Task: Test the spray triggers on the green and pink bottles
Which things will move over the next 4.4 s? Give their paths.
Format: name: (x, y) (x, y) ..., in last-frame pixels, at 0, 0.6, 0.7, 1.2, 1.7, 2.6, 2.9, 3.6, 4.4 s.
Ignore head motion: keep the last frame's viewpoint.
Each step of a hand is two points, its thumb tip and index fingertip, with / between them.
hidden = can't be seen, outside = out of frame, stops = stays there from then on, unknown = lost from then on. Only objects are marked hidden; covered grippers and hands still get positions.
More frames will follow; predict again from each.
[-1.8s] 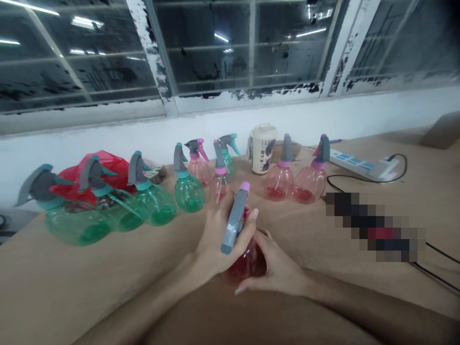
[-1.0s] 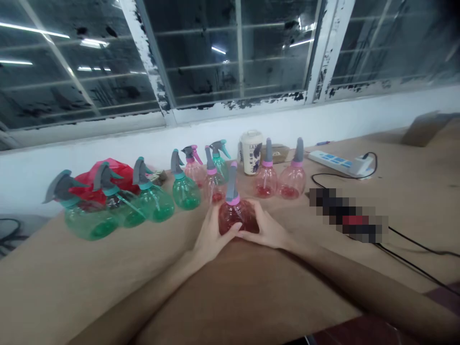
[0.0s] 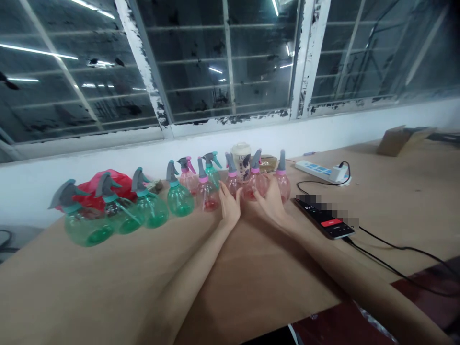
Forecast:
pink spray bottle: (234, 182) (230, 183) (229, 185) (225, 190) stops
pink spray bottle: (256, 182) (254, 182) (254, 183) (250, 207) (207, 236) (209, 241) (207, 244) (210, 241) (211, 242)
left hand: (240, 189)/(221, 181) (238, 199)/(230, 180) (238, 203)/(231, 183) (225, 239)/(227, 224) (206, 222)/(190, 194) (207, 210)/(207, 205) (205, 210)/(204, 212) (206, 210)/(206, 210) (208, 211)/(208, 208)
right hand: (255, 188)/(262, 174) (246, 175)/(255, 166) (247, 176)/(255, 170) (237, 204)/(248, 196) (190, 260)/(199, 221) (196, 271)/(204, 224) (195, 272)/(204, 225) (199, 268)/(208, 228) (200, 268)/(211, 232)

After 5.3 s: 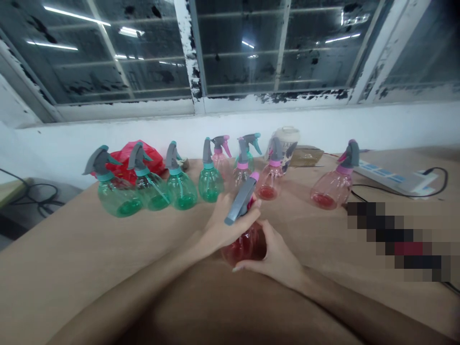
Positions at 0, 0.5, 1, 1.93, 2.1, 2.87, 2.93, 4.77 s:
pink spray bottle: (244, 238) (246, 238) (246, 237) (245, 238) (246, 238) (245, 238) (241, 241) (301, 181)
left hand: (258, 203)/(256, 211) (259, 206)/(256, 202) stops
right hand: (237, 266)/(247, 225) (239, 268)/(246, 225) (238, 269)/(245, 221) (238, 269)/(247, 218) (239, 269)/(247, 217) (229, 272)/(245, 214) (226, 267)/(243, 214) unknown

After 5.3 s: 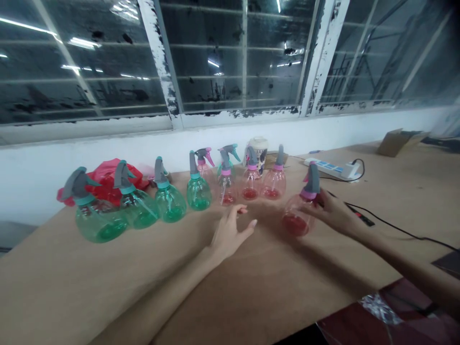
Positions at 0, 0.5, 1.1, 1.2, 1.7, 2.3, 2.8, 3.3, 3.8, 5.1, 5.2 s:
pink spray bottle: (301, 209) (240, 236) (244, 228) stops
left hand: (252, 222)/(246, 210) (259, 208)/(251, 198) (252, 205)/(245, 211) (252, 204)/(246, 212) (252, 206)/(249, 201) (256, 204)/(247, 211) (253, 205)/(251, 199) (252, 202)/(246, 210) unknown
right hand: (297, 205)/(304, 197) (224, 267)/(234, 221) (228, 276)/(233, 220) (228, 277)/(233, 221) (231, 273)/(235, 220) (232, 271)/(236, 216) (232, 265)/(236, 219) stops

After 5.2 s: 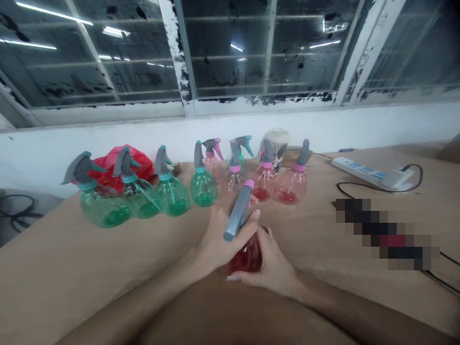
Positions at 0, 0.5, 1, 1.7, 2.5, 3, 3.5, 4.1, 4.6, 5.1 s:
pink spray bottle: (245, 247) (245, 249) (246, 245) (245, 246) (326, 215) (328, 187) (326, 185) stops
green spray bottle: (101, 201) (101, 201) (101, 201) (101, 201) (101, 201) (101, 201) (101, 204) (43, 255) (250, 257) (279, 258)
left hand: (257, 212)/(257, 208) (254, 211)/(250, 224) (255, 209)/(254, 208) (256, 210)/(256, 204) (252, 231)/(245, 209) (222, 237)/(225, 234) (98, 204)/(63, 199) (64, 248)/(49, 246) (261, 275)/(235, 252) (296, 291)/(265, 239)
right hand: (230, 281)/(239, 224) (230, 284)/(237, 228) (230, 280)/(237, 227) (230, 280)/(237, 226) (312, 234)/(320, 202) (322, 198)/(331, 183) (329, 203)/(348, 182) (335, 241)/(336, 237) (248, 277)/(254, 218) (258, 248)/(280, 203)

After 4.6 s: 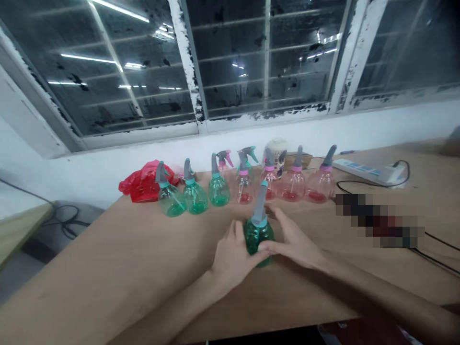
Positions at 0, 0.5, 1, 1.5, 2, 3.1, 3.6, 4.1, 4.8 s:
green spray bottle: (259, 235) (282, 235) (269, 235) (258, 232) stops
left hand: (268, 247)/(248, 234) (296, 259)/(270, 223) (279, 217)/(265, 188) (268, 208)/(268, 192) unknown
right hand: (258, 244)/(260, 206) (264, 225)/(281, 194) (260, 239)/(263, 221) (252, 260)/(251, 218) (253, 265)/(249, 209) stops

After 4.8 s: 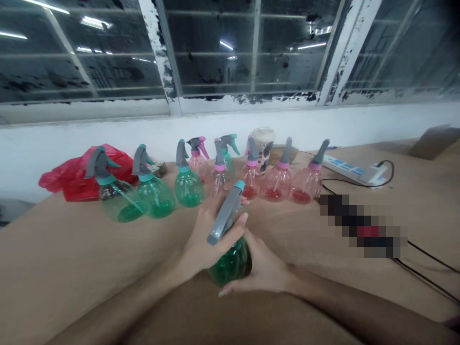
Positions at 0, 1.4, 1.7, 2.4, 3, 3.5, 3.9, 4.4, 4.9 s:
green spray bottle: (229, 256) (229, 250) (231, 250) (231, 255) (73, 293) (53, 219) (55, 220) (7, 224) (7, 224)
green spray bottle: (119, 196) (119, 196) (119, 196) (119, 196) (119, 196) (119, 196) (119, 196) (117, 205) (90, 251)
right hand: (223, 304)/(220, 226) (225, 293)/(223, 229) (223, 293)/(225, 231) (224, 295)/(224, 232) (226, 282)/(231, 228) (227, 269)/(232, 229) (229, 267)/(232, 232) (231, 268)/(232, 236) (227, 275)/(231, 236)

